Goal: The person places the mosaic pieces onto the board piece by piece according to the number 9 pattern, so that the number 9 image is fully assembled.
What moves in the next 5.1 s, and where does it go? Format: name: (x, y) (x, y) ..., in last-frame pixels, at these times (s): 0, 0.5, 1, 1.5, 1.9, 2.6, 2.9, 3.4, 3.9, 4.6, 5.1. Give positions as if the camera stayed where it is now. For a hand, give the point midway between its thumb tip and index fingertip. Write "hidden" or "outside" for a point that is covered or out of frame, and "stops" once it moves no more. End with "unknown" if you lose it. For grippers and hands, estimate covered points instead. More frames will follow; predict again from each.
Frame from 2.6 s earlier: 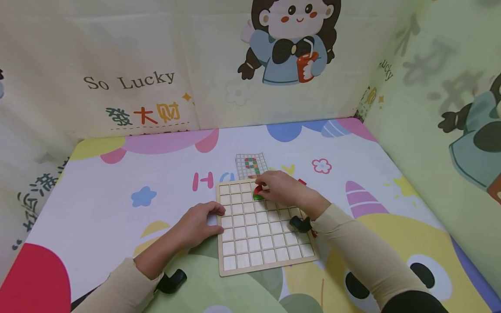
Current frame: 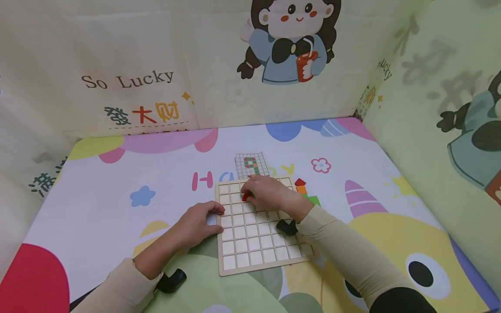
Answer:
right hand: (243, 199) (244, 199) (245, 200) (244, 199) (252, 194) (278, 187) (288, 185) (302, 188) stops

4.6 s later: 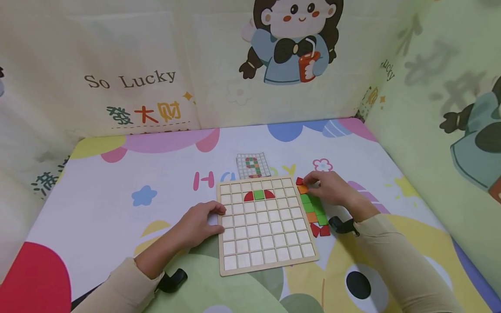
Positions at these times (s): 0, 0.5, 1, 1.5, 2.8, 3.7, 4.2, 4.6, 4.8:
orange square mosaic piece: (303, 189) (303, 188) (303, 187) (304, 188) (290, 195) (278, 200) (276, 203) stops
right hand: (306, 189) (307, 189) (306, 189) (307, 189) (294, 195) (279, 202) (276, 203) stops

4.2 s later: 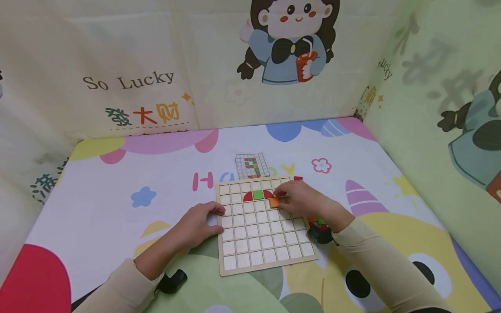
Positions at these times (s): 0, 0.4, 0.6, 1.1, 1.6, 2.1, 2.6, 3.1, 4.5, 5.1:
right hand: (275, 203) (273, 204) (272, 204) (271, 204) (271, 204) (270, 203) (271, 205) (270, 206) (302, 192) (304, 195)

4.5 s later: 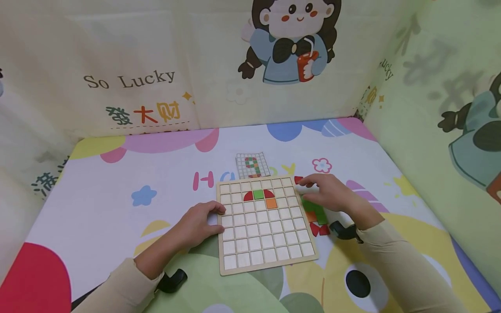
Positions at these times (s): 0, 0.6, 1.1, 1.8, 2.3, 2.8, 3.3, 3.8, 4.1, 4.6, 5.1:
green square mosaic piece: (304, 198) (304, 198) (304, 198) (304, 198) (304, 198) (304, 193) (304, 192) (296, 190) (287, 191) (277, 194) (266, 198)
right hand: (302, 192) (305, 195) (304, 194) (306, 194) (305, 195) (305, 195) (305, 193) (297, 191) (288, 192) (277, 196) (266, 200)

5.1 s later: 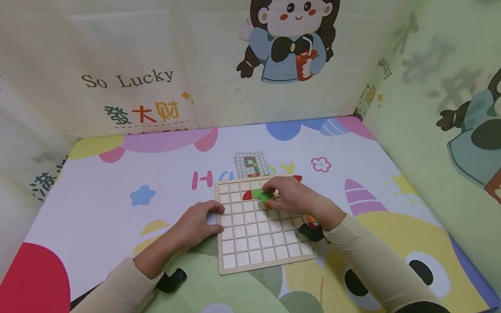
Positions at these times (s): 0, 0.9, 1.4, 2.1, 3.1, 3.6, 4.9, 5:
green square mosaic piece: (265, 197) (254, 200) (252, 202) (249, 205) stops
right hand: (265, 200) (253, 202) (249, 205) (246, 207) (244, 209) (245, 209) (255, 204) (259, 203)

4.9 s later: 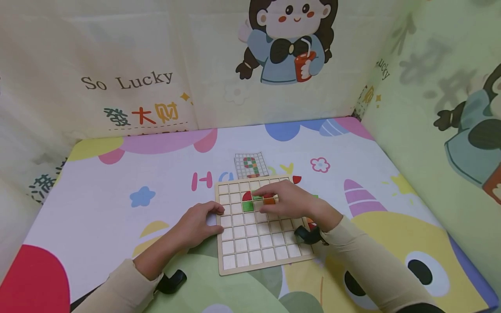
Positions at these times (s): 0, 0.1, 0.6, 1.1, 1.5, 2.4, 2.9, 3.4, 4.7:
green square mosaic piece: (313, 198) (313, 198) (313, 198) (313, 198) (313, 198) (312, 196) (312, 195) (311, 195) (297, 200)
right hand: (254, 205) (259, 203) (282, 197) (302, 197) (310, 198) (312, 196) (311, 196) (311, 196) (297, 201)

